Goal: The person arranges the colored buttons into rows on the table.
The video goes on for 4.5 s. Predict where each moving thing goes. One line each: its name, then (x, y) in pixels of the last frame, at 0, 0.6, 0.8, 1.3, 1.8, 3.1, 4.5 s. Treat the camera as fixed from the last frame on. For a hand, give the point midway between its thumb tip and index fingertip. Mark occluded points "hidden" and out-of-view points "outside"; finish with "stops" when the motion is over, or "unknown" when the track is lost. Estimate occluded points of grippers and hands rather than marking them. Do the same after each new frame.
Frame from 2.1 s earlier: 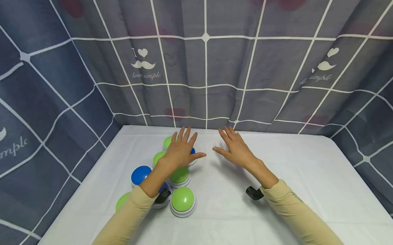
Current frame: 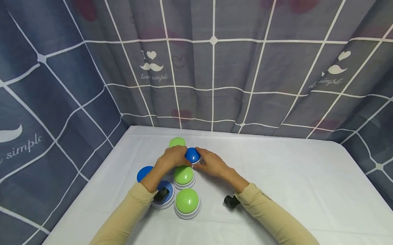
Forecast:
small dark blue button: (193, 157) (201, 153) (205, 152) stops
left hand: (187, 161) (196, 157) (199, 156) (201, 157) (200, 157) (191, 157) (182, 206)
right hand: (193, 158) (203, 154) (206, 153) (208, 154) (208, 154) (204, 157) (192, 204)

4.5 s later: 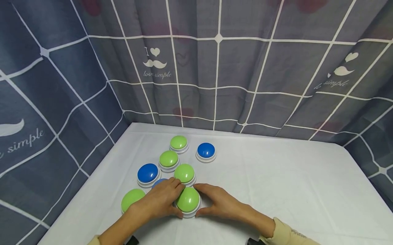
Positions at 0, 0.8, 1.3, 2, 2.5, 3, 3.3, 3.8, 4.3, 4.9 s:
green button: (188, 201) (194, 193) (211, 173) (229, 156) (230, 151) stops
left hand: (183, 205) (189, 195) (205, 174) (223, 156) (225, 151) (223, 153) (222, 153) (220, 150) (202, 160) (175, 170)
right hand: (193, 203) (196, 195) (215, 175) (233, 158) (235, 152) (232, 153) (234, 153) (234, 148) (221, 153) (206, 168)

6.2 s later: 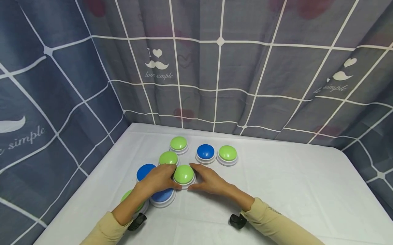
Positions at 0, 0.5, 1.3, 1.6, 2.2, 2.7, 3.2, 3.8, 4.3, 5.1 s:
green button: (184, 176) (184, 176) (202, 166) (215, 159) (244, 152) (251, 154) (250, 156) stops
left hand: (177, 183) (178, 183) (196, 169) (210, 162) (238, 155) (245, 158) (243, 159) (243, 161) (243, 160) (226, 156)
right hand: (187, 178) (186, 178) (205, 167) (219, 161) (246, 155) (254, 156) (253, 157) (254, 159) (253, 159) (235, 154)

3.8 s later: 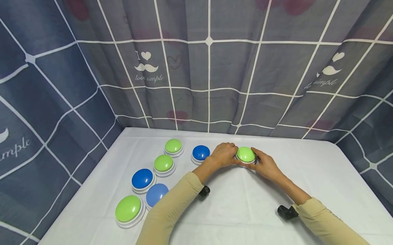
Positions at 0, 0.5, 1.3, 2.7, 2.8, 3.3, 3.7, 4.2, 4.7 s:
light blue button: (157, 195) (157, 195) (157, 195) (157, 195) (157, 195) (157, 200) (156, 200) (157, 200) (168, 190)
left hand: (239, 160) (239, 159) (221, 157) (155, 198) (153, 199) (147, 205) (147, 205) (149, 205) (160, 193)
right hand: (250, 157) (248, 158) (231, 154) (172, 193) (171, 194) (165, 197) (162, 198) (162, 198) (171, 189)

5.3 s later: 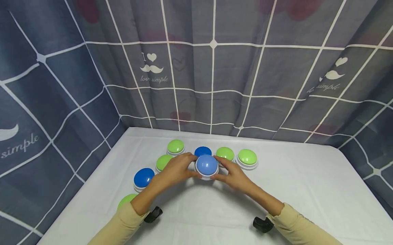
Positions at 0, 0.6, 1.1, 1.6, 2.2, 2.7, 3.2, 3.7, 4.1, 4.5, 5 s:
light blue button: (207, 167) (248, 159) (268, 160) (271, 163) stops
left hand: (199, 171) (240, 161) (260, 162) (264, 164) (265, 163) (264, 164) (264, 164) (260, 160) (250, 155) (227, 153) (192, 158)
right hand: (211, 168) (253, 161) (273, 162) (277, 166) (278, 165) (277, 167) (278, 167) (277, 163) (266, 157) (242, 155) (213, 157)

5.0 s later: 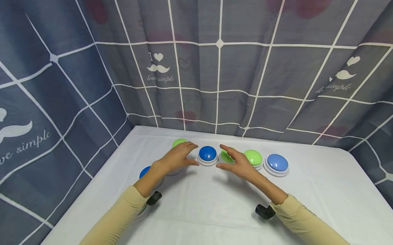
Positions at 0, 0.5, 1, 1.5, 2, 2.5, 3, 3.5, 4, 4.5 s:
large green button: (140, 210) (140, 210) (140, 210) (140, 210) (136, 205) (136, 205) (136, 205) (136, 203) (150, 194) (176, 184)
left hand: (197, 157) (166, 166) (137, 183) (120, 204) (126, 216) (129, 212) (129, 213) (130, 211) (143, 200) (169, 190)
right hand: (217, 157) (191, 165) (164, 178) (151, 194) (144, 202) (141, 206) (139, 206) (139, 203) (153, 194) (179, 185)

